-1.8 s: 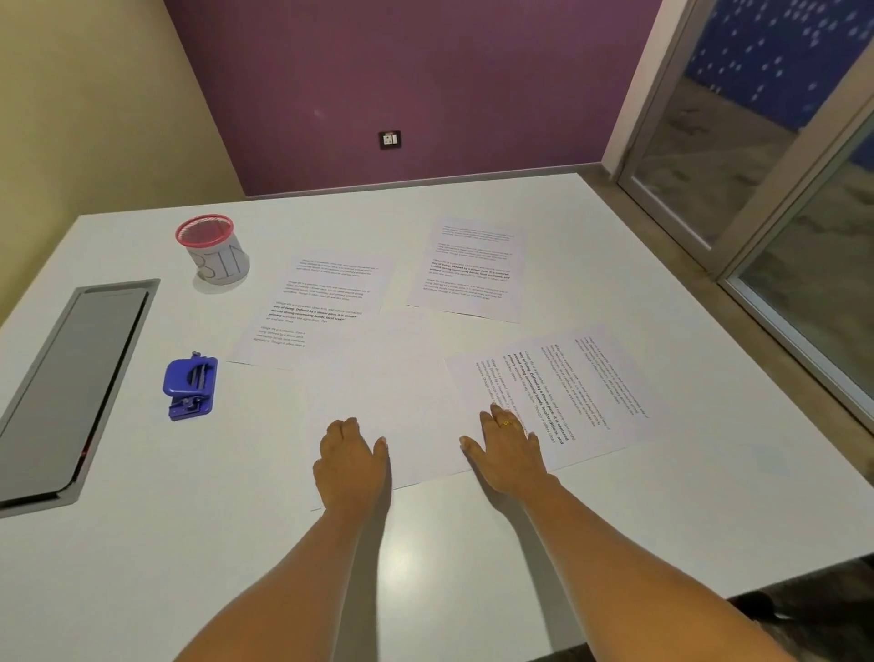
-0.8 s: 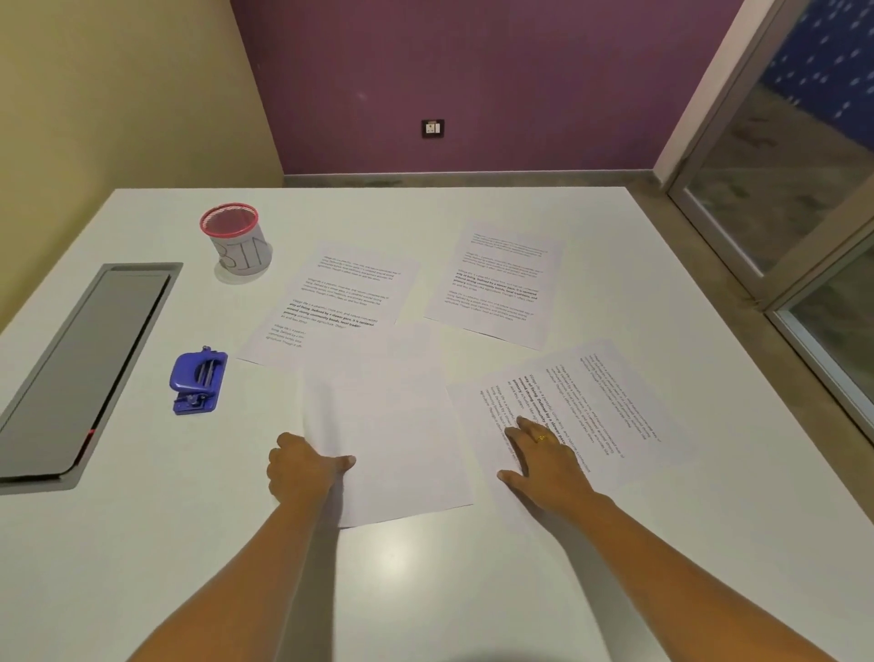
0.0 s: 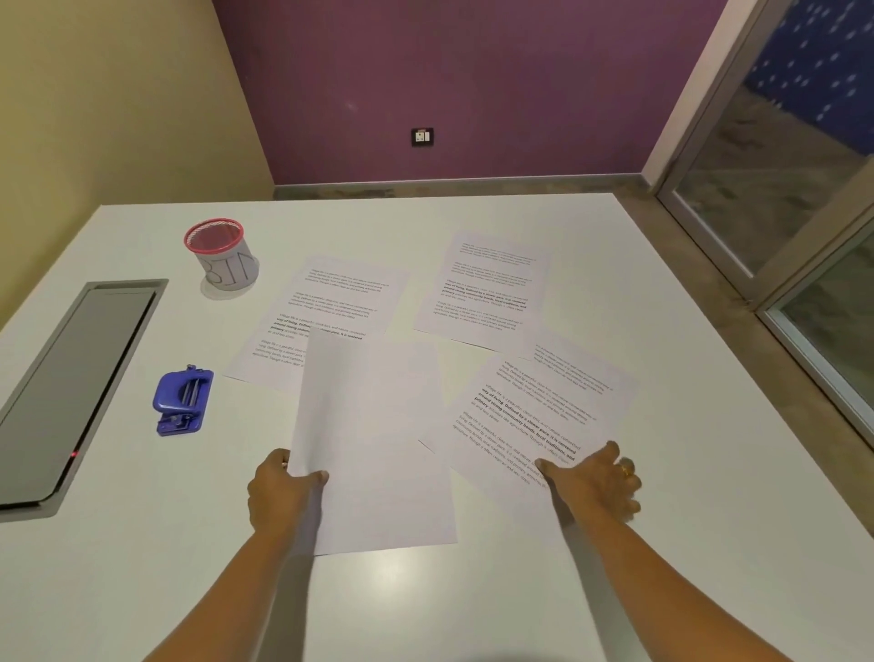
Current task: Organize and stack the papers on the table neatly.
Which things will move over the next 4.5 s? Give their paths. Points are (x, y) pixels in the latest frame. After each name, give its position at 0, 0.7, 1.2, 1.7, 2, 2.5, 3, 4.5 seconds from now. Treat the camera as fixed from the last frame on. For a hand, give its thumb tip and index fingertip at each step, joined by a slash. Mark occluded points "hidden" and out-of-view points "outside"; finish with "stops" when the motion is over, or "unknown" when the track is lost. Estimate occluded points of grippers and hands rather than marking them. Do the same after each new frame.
printed paper sheet: (371, 440) (364, 431) (359, 399) (440, 401) (446, 404) (472, 415) (438, 420) (445, 361)
printed paper sheet: (533, 416) (536, 424) (500, 397) (521, 403) (517, 424) (512, 459) (507, 495) hidden
left hand: (325, 472)/(298, 466) (308, 454)/(297, 451) (311, 401)/(313, 393) (472, 417)/(487, 413) (505, 396)/(504, 437) (385, 395)/(387, 419) (396, 452)/(395, 424) (395, 382)/(392, 366)
right hand: (538, 463)/(608, 453) (558, 465)/(585, 449) (530, 435)/(558, 398) (476, 441)/(482, 409) (486, 409)/(463, 413) (510, 430)/(533, 468) (533, 389)/(487, 403) (480, 399)/(488, 379)

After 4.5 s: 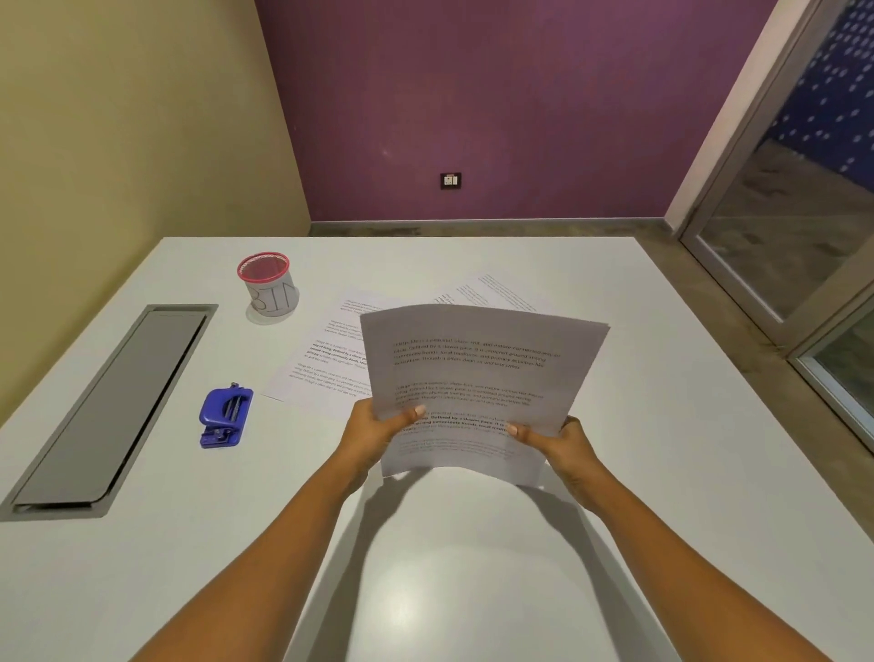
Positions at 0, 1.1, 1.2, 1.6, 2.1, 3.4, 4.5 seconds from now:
printed paper sheet: (471, 389) (502, 400) (500, 401) (488, 408) (490, 399) (411, 377) (437, 416)
printed paper sheet: (332, 355) (352, 338) (352, 337) (354, 364) (401, 387) (357, 425) (375, 436)
printed paper sheet: (488, 293) (488, 293) (488, 293) (488, 293) (488, 293) (488, 293) (482, 320)
left hand: (425, 407)/(421, 392) (371, 406)/(371, 399) (364, 410)/(368, 409) (379, 399)/(380, 405) (456, 426)/(462, 423) (316, 419)/(317, 406) (337, 436)/(333, 422)
right hand: (504, 427)/(512, 409) (532, 420)/(535, 407) (531, 421)/(534, 408) (517, 420)/(516, 406) (486, 419)/(477, 408) (445, 381)/(445, 372) (489, 390)/(484, 385)

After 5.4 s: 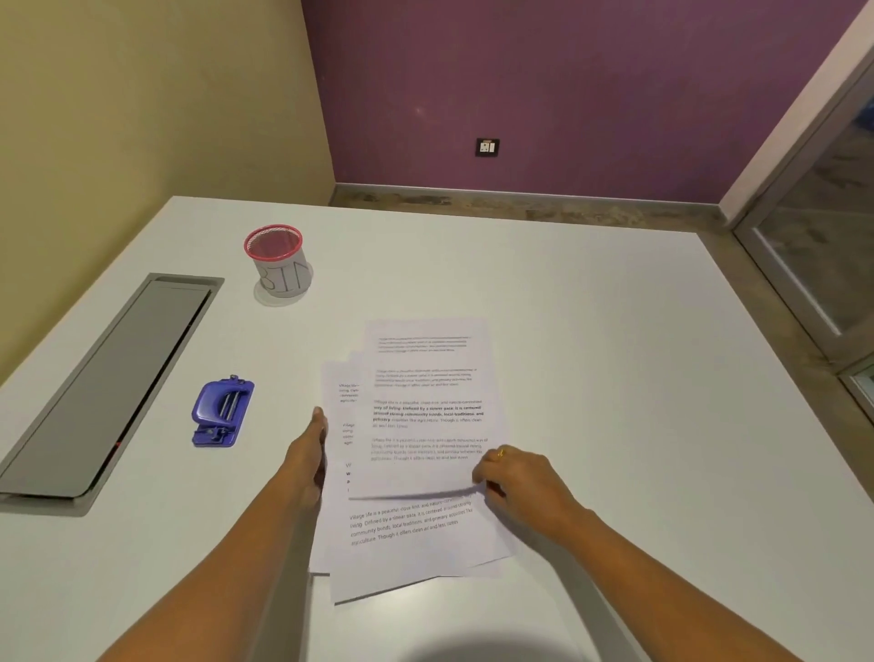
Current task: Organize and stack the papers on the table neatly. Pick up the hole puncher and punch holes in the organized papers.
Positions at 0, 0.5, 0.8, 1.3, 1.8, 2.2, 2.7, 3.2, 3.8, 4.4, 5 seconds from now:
printed paper sheet: (412, 521) (421, 543) hidden hidden hidden hidden hidden hidden hidden hidden hidden
printed paper sheet: (426, 407) (415, 411) (429, 381) (450, 358) (461, 397) (464, 433) (464, 433) (470, 425) (468, 423) (481, 426) (396, 358)
left hand: (327, 410)/(353, 427) (370, 445)/(366, 425) (369, 406)/(373, 383) (373, 382)/(375, 356) (395, 385)/(394, 359) (405, 395)/(404, 373) (407, 396)/(408, 374) (411, 385)/(410, 361) (410, 379)/(411, 360) (422, 390)/(423, 370) (350, 362)/(344, 347)
right hand: (485, 476)/(471, 473) (519, 483)/(506, 481) (508, 435)/(516, 421) (508, 399)/(518, 373) (509, 389)/(522, 364) (506, 393)/(517, 373) (506, 398)/(516, 382) (508, 390)/(519, 372) (512, 381)/(525, 369) (516, 391)/(529, 379) (538, 412)/(536, 418)

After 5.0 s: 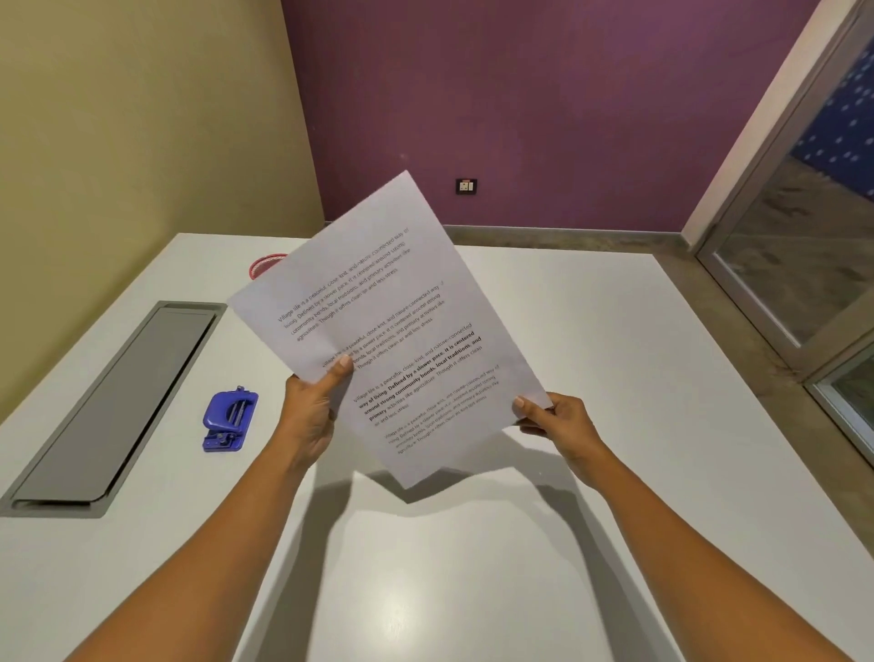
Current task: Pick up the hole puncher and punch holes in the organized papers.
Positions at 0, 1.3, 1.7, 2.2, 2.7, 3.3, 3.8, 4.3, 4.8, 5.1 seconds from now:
printed paper sheet: (392, 332) (440, 395) (440, 388) (443, 395) (443, 394) (430, 355) (466, 333) (437, 349) (440, 359) (439, 363)
left hand: (350, 358)/(345, 346) (360, 413)/(353, 389) (358, 404)/(354, 383) (359, 396)/(359, 383) (360, 386)/(362, 377) (368, 390)/(364, 378) (363, 386)/(363, 363) (385, 382)/(385, 364) (392, 371)/(393, 356) (390, 370)/(392, 358)
right hand: (513, 399)/(512, 404) (525, 396)/(523, 390) (522, 397)/(526, 387) (521, 399)/(527, 386) (525, 400)/(536, 383) (490, 387)/(473, 391) (520, 369)/(513, 356) (501, 374)/(492, 360) stops

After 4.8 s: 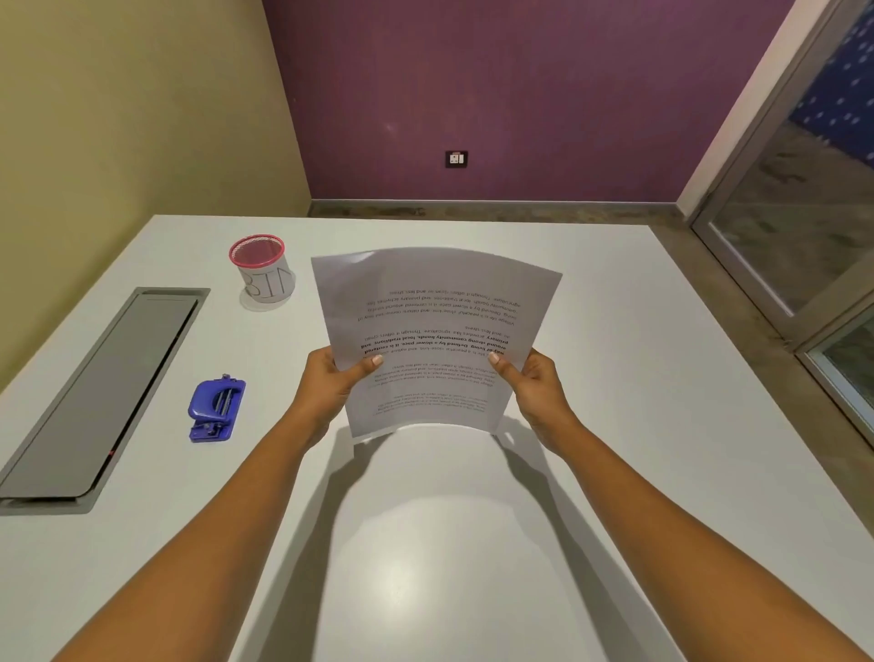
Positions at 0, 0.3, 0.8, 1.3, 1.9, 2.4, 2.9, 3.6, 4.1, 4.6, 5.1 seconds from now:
printed paper sheet: (430, 341) (429, 346) (430, 346) (421, 340) (398, 313) (451, 337) (427, 355) (432, 373) (437, 375) (438, 377) (409, 373)
left hand: (381, 356)/(381, 340) (379, 354)/(380, 342) (382, 353)/(381, 337) (368, 340)/(365, 328) (355, 343)/(356, 332) (308, 348)/(309, 329) (342, 372)/(338, 350) (347, 372)/(343, 354) (352, 376)/(347, 355) (355, 373)/(354, 359) (347, 381)/(342, 371)
right hand: (491, 354)/(484, 340) (491, 351)/(483, 338) (488, 350)/(482, 335) (491, 380)/(504, 355) (491, 383)/(495, 374) (538, 373)/(538, 357) (533, 361)/(529, 350) (522, 368)/(527, 354) (522, 373)/(526, 359) (524, 379)/(529, 364) (515, 406)/(524, 412)

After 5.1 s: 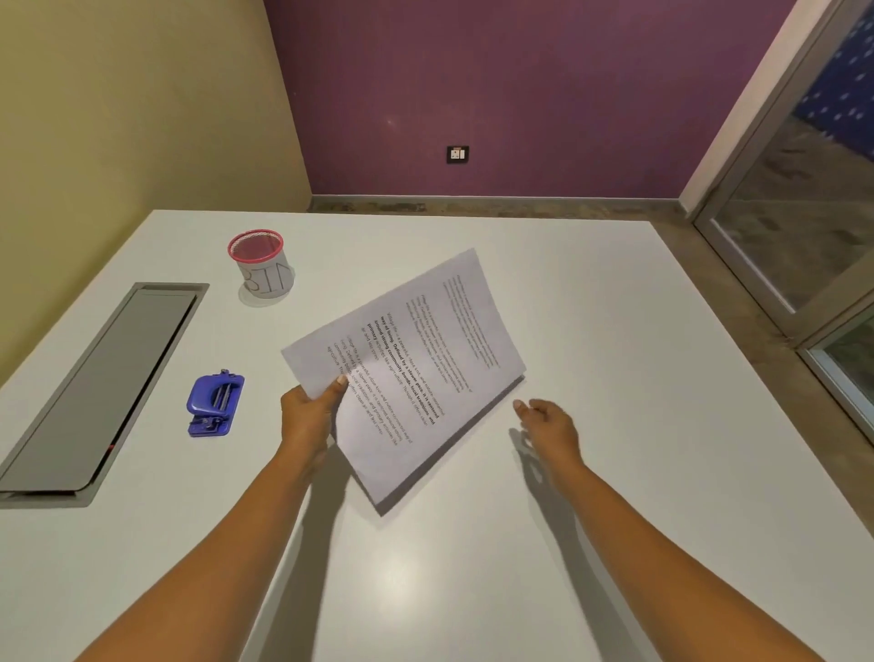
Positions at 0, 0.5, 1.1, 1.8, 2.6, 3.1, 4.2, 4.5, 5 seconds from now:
printed paper sheet: (407, 369) (417, 373) (436, 393) (433, 402) (439, 396) (434, 390) stops
blue hole puncher: (214, 403) (214, 403) (214, 403) (225, 400) (269, 397) (322, 385) (336, 386) (337, 386) (343, 389)
left hand: (345, 377)/(340, 366) (368, 409)/(361, 408) (272, 404)/(274, 396) (214, 397)/(207, 394) (263, 388)/(251, 391) (310, 375)/(308, 377) (322, 380)/(327, 381) (327, 381)/(332, 378) (333, 384)/(331, 380)
right hand: (514, 402)/(523, 408) (480, 415)/(478, 412) (496, 416)/(499, 400) (493, 416)/(490, 403) (501, 412)/(498, 397) (498, 406)/(492, 391) (499, 405)/(494, 391) (494, 406)/(487, 392) (491, 404)/(485, 389)

